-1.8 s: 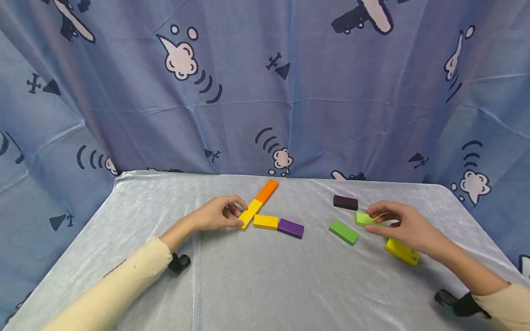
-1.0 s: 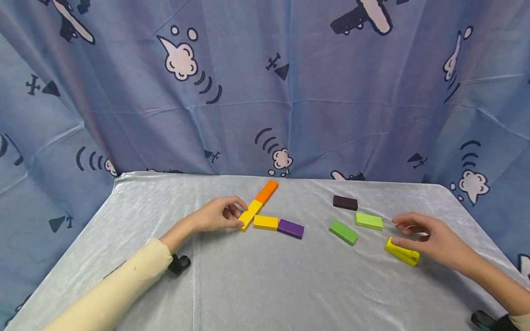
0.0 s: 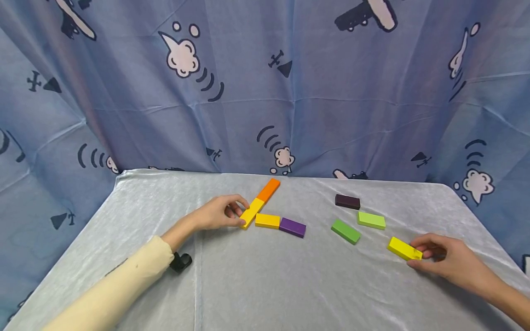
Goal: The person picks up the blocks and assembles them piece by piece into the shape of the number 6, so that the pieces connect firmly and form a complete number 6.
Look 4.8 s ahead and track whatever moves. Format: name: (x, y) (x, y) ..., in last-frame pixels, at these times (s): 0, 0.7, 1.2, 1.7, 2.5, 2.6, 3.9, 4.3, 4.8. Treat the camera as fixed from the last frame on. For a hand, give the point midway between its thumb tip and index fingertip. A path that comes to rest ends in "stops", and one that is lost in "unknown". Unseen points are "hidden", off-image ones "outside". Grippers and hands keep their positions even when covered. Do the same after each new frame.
lemon-yellow block with a small drawing: (405, 250) (401, 242) (379, 239) (349, 243) (314, 250) (312, 251) (311, 249) (309, 250) (307, 251)
right hand: (416, 252) (412, 248) (390, 245) (361, 248) (326, 256) (324, 257) (323, 253) (320, 255) (317, 256)

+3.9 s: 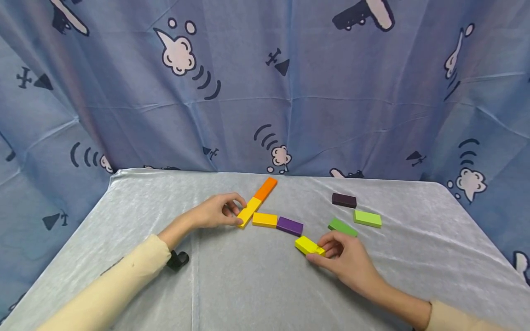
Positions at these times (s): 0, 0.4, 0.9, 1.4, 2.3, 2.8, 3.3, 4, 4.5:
lemon-yellow block with a small drawing: (309, 248) (307, 249) (305, 250) (304, 251) (303, 252) (303, 255) (300, 250) stops
right hand: (321, 251) (318, 253) (314, 255) (318, 254) (315, 250) (313, 254) (310, 251) stops

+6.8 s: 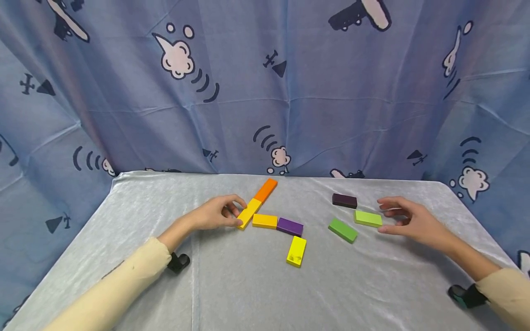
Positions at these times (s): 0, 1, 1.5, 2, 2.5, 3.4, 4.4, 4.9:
light lime-green block: (369, 219) (367, 218) (369, 218) (359, 230) (334, 246) (284, 266) (273, 260) (270, 259)
right hand: (385, 213) (374, 219) (376, 218) (366, 230) (341, 246) (292, 267) (279, 261) (278, 262)

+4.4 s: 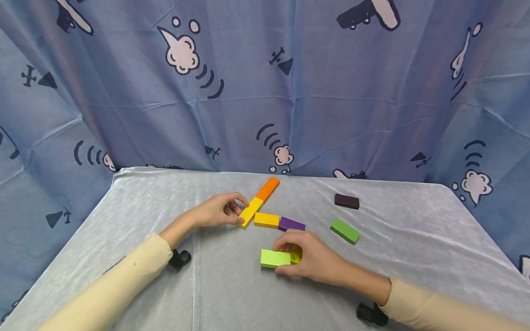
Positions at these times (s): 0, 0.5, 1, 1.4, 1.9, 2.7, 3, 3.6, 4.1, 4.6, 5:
right hand: (282, 261) (280, 262) (279, 267) (278, 268) (279, 266) (281, 263) (286, 256) (299, 253) (326, 245) (349, 238) (362, 231)

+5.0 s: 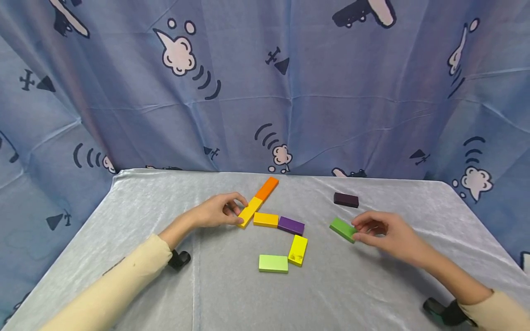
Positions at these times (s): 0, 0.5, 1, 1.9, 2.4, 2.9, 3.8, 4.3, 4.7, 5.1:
medium green block: (344, 230) (344, 230) (345, 231) (344, 230) (345, 231) (340, 234) (291, 234) (267, 233) (258, 235) (251, 233)
right hand: (360, 230) (365, 228) (359, 230) (351, 232) (352, 233) (345, 234) (299, 236) (278, 234) (268, 233) (263, 232)

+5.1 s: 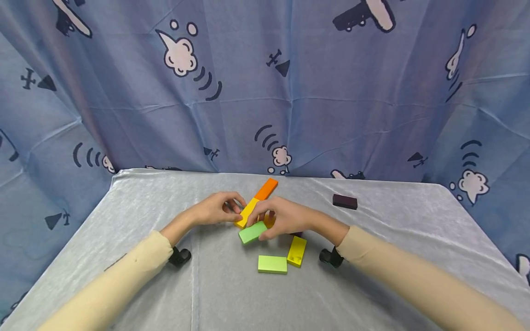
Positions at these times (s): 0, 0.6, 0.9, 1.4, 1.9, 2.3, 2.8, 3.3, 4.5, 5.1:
medium green block: (253, 233) (246, 236) (248, 235) (248, 238) (250, 238) (247, 240) (244, 239) (241, 239) stops
right hand: (262, 233) (256, 236) (257, 237) (256, 241) (259, 240) (256, 242) (250, 242) (248, 242) (247, 241) (277, 227)

